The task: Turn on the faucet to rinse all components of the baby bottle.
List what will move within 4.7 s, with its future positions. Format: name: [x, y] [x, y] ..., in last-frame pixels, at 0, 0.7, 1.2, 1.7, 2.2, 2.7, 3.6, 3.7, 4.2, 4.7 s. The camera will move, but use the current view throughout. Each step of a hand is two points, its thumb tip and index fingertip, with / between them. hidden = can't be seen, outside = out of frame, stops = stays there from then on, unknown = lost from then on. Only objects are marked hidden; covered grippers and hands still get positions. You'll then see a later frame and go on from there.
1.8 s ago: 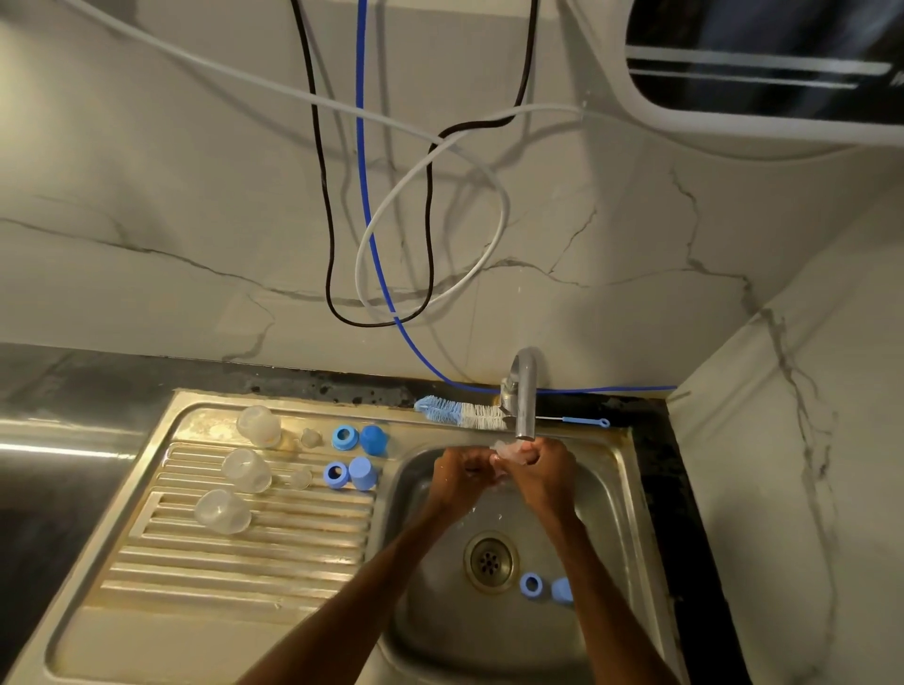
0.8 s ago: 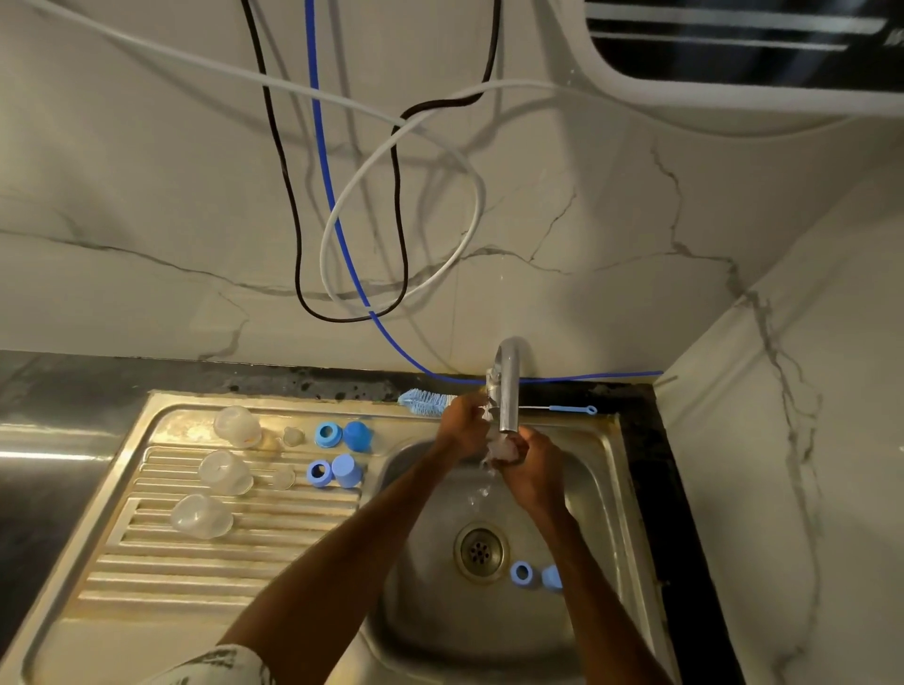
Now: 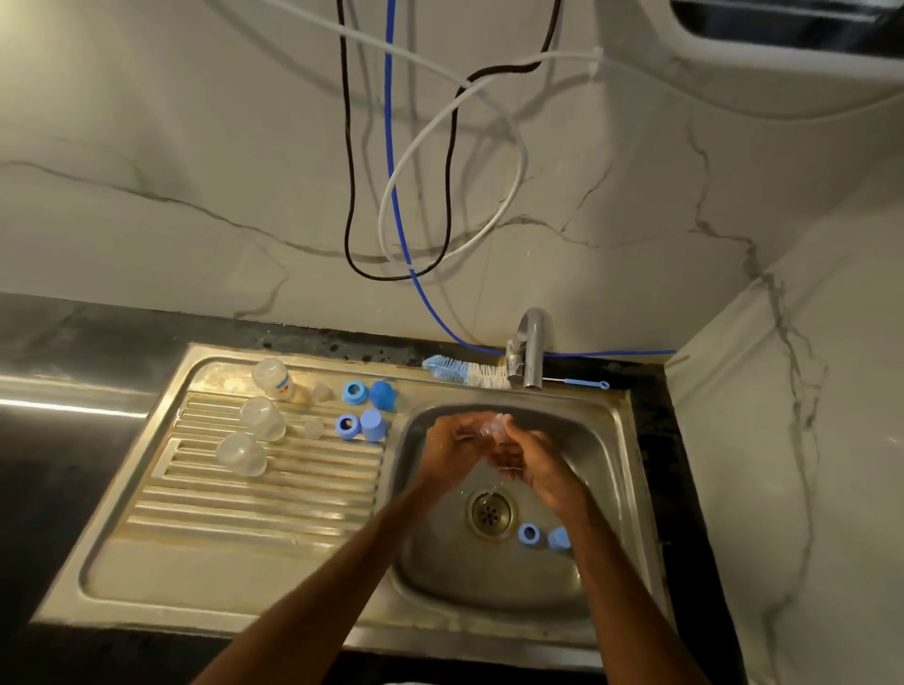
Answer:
clear bottle nipple: [497, 425] [449, 452] [308, 459] [300, 460] stops
periwinkle bottle collar ring: [530, 534] [530, 534] [530, 534] [530, 534] [530, 534] [529, 507] [526, 448] [530, 438] [520, 419] [518, 411]
left hand: [497, 432]/[500, 427] [393, 481]/[395, 460] [287, 514]/[289, 489] [293, 521]/[297, 500] [387, 507]/[391, 489] [456, 519]/[466, 504] [515, 391]/[545, 371] [514, 409]/[531, 383] [488, 407]/[509, 372] [516, 406]/[521, 422]
right hand: [504, 418]/[487, 437] [457, 444]/[452, 450] [305, 461]/[303, 458] [296, 462]/[303, 453] [420, 470]/[417, 463] [521, 532]/[516, 519] [515, 453]/[528, 433] [523, 444]/[530, 424] [510, 431]/[522, 401] [508, 422]/[520, 399]

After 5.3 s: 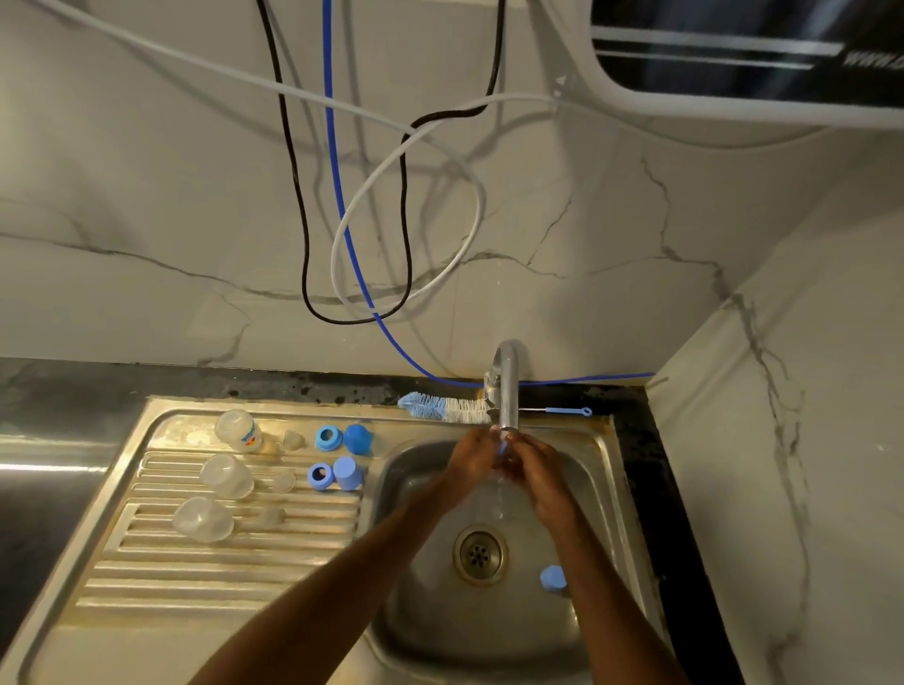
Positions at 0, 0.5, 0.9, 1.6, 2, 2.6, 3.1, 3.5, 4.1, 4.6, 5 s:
periwinkle bottle collar ring: [503, 449] [492, 448] [496, 436] [501, 447] [498, 446] [508, 447] [502, 455] [504, 482] [383, 510] [311, 513] [310, 512]
left hand: [503, 435]/[510, 443] [483, 435]/[486, 453] [497, 440]/[502, 455] [495, 435]/[505, 450] [479, 416]/[479, 411] [481, 414]/[491, 408] [500, 434]/[500, 416] [461, 467]/[469, 471] [327, 550]/[333, 537] [281, 550]/[289, 552] [267, 594]/[287, 548]
right hand: [507, 439]/[498, 442] [490, 440]/[484, 434] [502, 436]/[489, 449] [501, 439]/[496, 436] [489, 453]/[502, 442] [484, 449]/[492, 450] [483, 464]/[494, 444] [498, 487]/[491, 479] [366, 537]/[378, 505] [307, 523]/[316, 508] [303, 524]/[316, 506]

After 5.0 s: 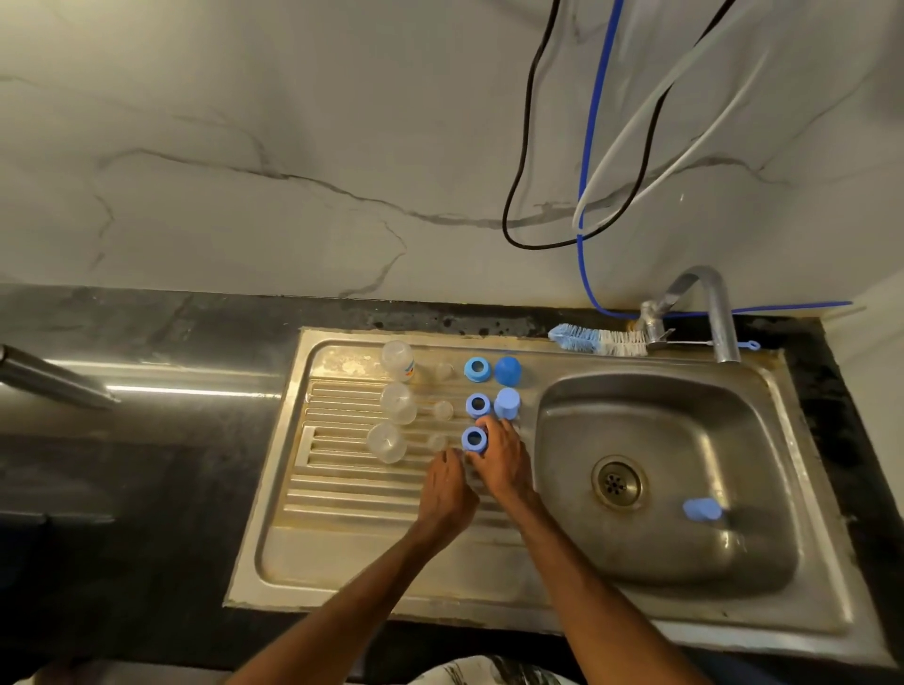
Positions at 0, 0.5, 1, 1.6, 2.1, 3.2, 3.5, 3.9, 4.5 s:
periwinkle bottle cap: [702, 508] [702, 508] [702, 508] [691, 494] [728, 449] [692, 397] [699, 391] [702, 384] [677, 382]
chrome faucet handle: [651, 321] [651, 321] [651, 321] [658, 323] [665, 325] [681, 314] stops
left hand: [454, 511]/[473, 472] [472, 496]/[485, 464] [622, 485]/[619, 461] [661, 491]/[660, 483] [663, 401]/[674, 359] [633, 372]/[664, 332] [660, 388]/[653, 387] [691, 377]/[702, 385] [664, 371]/[691, 380]
right hand: [469, 450]/[478, 434] [487, 453]/[490, 433] [660, 487]/[669, 468] [691, 495]/[698, 490] [737, 458]/[724, 455] [674, 409]/[685, 384] [679, 407]/[698, 381] [682, 397]/[695, 381] [661, 402]/[663, 387]

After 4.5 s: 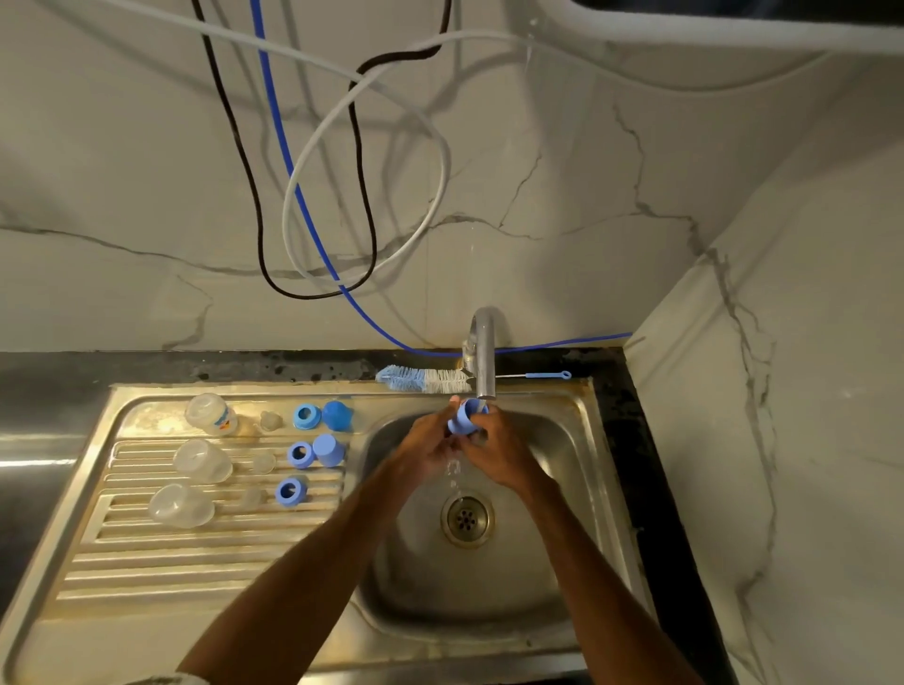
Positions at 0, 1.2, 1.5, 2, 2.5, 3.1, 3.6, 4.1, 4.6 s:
periwinkle bottle cap: [468, 417] [478, 424] [477, 421] [476, 413] [479, 412] [475, 413] [483, 412] stops
left hand: [459, 406]/[481, 413] [474, 421]/[473, 403] [455, 433]/[462, 432] [464, 411]/[471, 410] [483, 407]/[487, 408] [445, 419]/[469, 433] [453, 417]/[467, 436] [465, 386]/[470, 389] [476, 381]/[483, 383]
right hand: [452, 437]/[460, 422] [481, 416]/[467, 420] [466, 429]/[479, 414] [476, 405]/[470, 408] [487, 404]/[471, 420] [460, 427]/[474, 408] [466, 418]/[486, 394] [470, 427]/[484, 402] [469, 430]/[485, 401]

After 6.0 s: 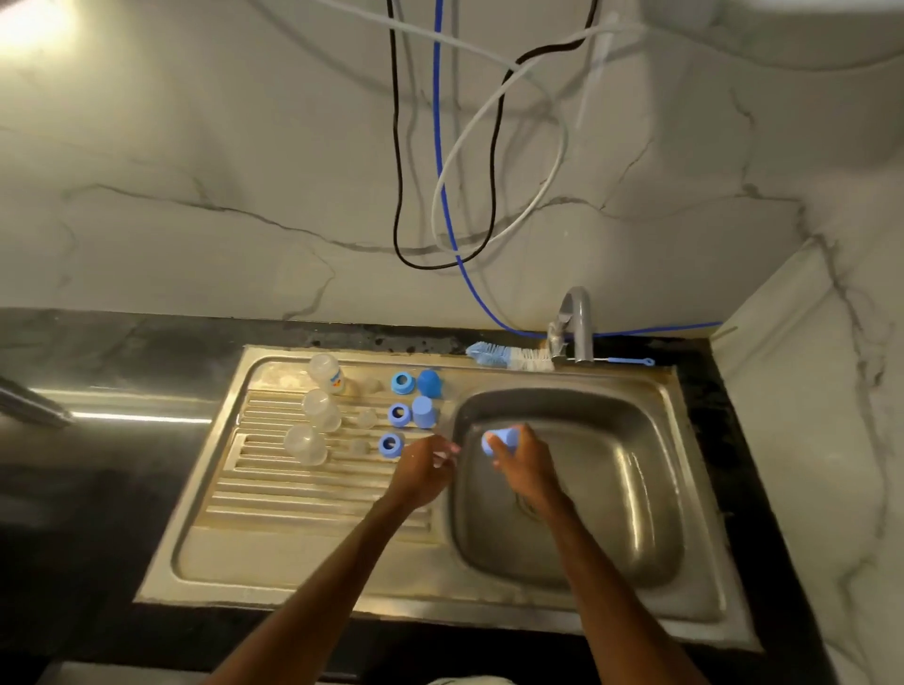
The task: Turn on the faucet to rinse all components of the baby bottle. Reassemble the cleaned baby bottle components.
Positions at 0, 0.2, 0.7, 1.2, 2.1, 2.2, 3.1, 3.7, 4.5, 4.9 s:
periwinkle bottle cap: [500, 441] [446, 445] [415, 441] stops
bright blue bottle collar ring: [403, 383] [403, 383] [403, 383] [403, 383] [403, 383] [403, 383] [401, 381] [399, 378] [405, 363] [384, 373]
clear bottle nipple: [373, 386] [373, 386] [373, 386] [373, 386] [373, 386] [373, 386] hidden hidden [362, 355] [336, 353]
left hand: [447, 463]/[453, 456] [405, 483]/[405, 472] [373, 525]/[388, 488] [371, 506]/[385, 474] [340, 424]/[354, 410] [327, 409]/[344, 399] [347, 375]/[352, 354] [360, 380]/[364, 358] [369, 364]/[360, 351] [345, 358]/[345, 353]
right hand: [485, 437]/[505, 444] [434, 450]/[447, 436] [408, 448]/[430, 429] [419, 474]/[441, 443] [399, 413]/[400, 404] [385, 413]/[382, 406] [388, 384]/[390, 361] [387, 375]/[395, 357] [382, 359]/[402, 340] [358, 377]/[366, 353]

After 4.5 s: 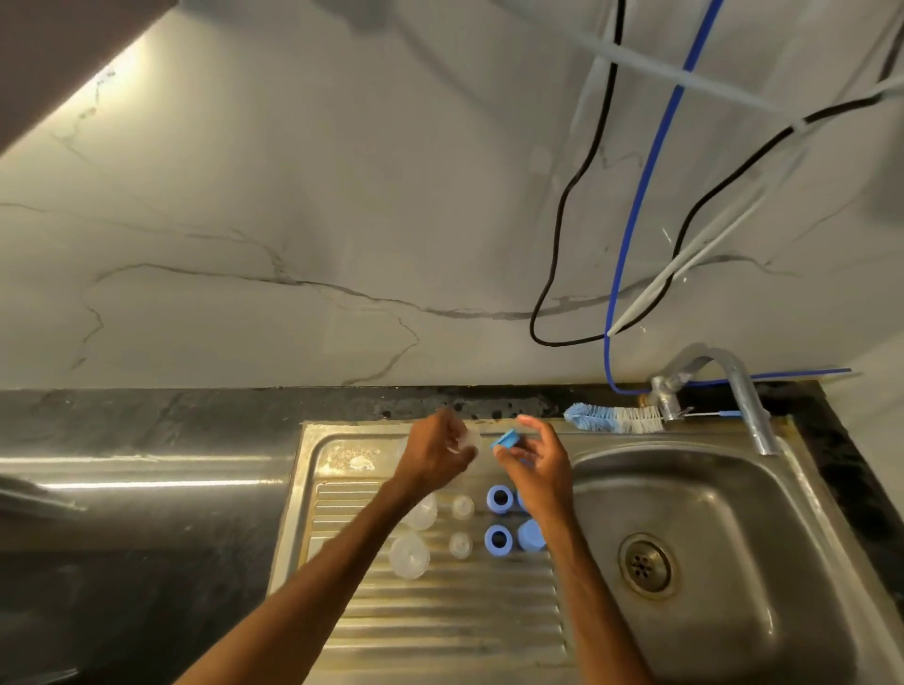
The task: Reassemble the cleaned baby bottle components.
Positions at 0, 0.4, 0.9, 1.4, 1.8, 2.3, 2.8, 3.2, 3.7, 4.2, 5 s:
bright blue bottle collar ring: [507, 439] [501, 468] [504, 505] [502, 510] [487, 518] [498, 528] [490, 536] [489, 528] [500, 527] [513, 525] [479, 491]
clear bottle nipple: [468, 441] [462, 458] [482, 515] [488, 529] [504, 539] [511, 543] [510, 553] [507, 541] [519, 543] [533, 547] [494, 503]
left hand: [478, 451]/[465, 436] [476, 464]/[471, 456] [488, 522]/[491, 512] [484, 534]/[507, 515] [488, 533]/[492, 514] [506, 538]/[514, 514] [486, 533]/[511, 524] [490, 523]/[504, 515] [493, 483]/[485, 487] [531, 505]/[512, 539] [466, 469]/[482, 512]
right hand: [499, 449]/[518, 422] [495, 488]/[500, 455] [491, 545]/[503, 498] [491, 546]/[507, 507] [500, 549]/[504, 521] [520, 550]/[521, 535] [525, 548]/[523, 538] [500, 560]/[503, 522] [514, 527]/[515, 510] [541, 550]/[531, 533] [512, 515]/[515, 500]

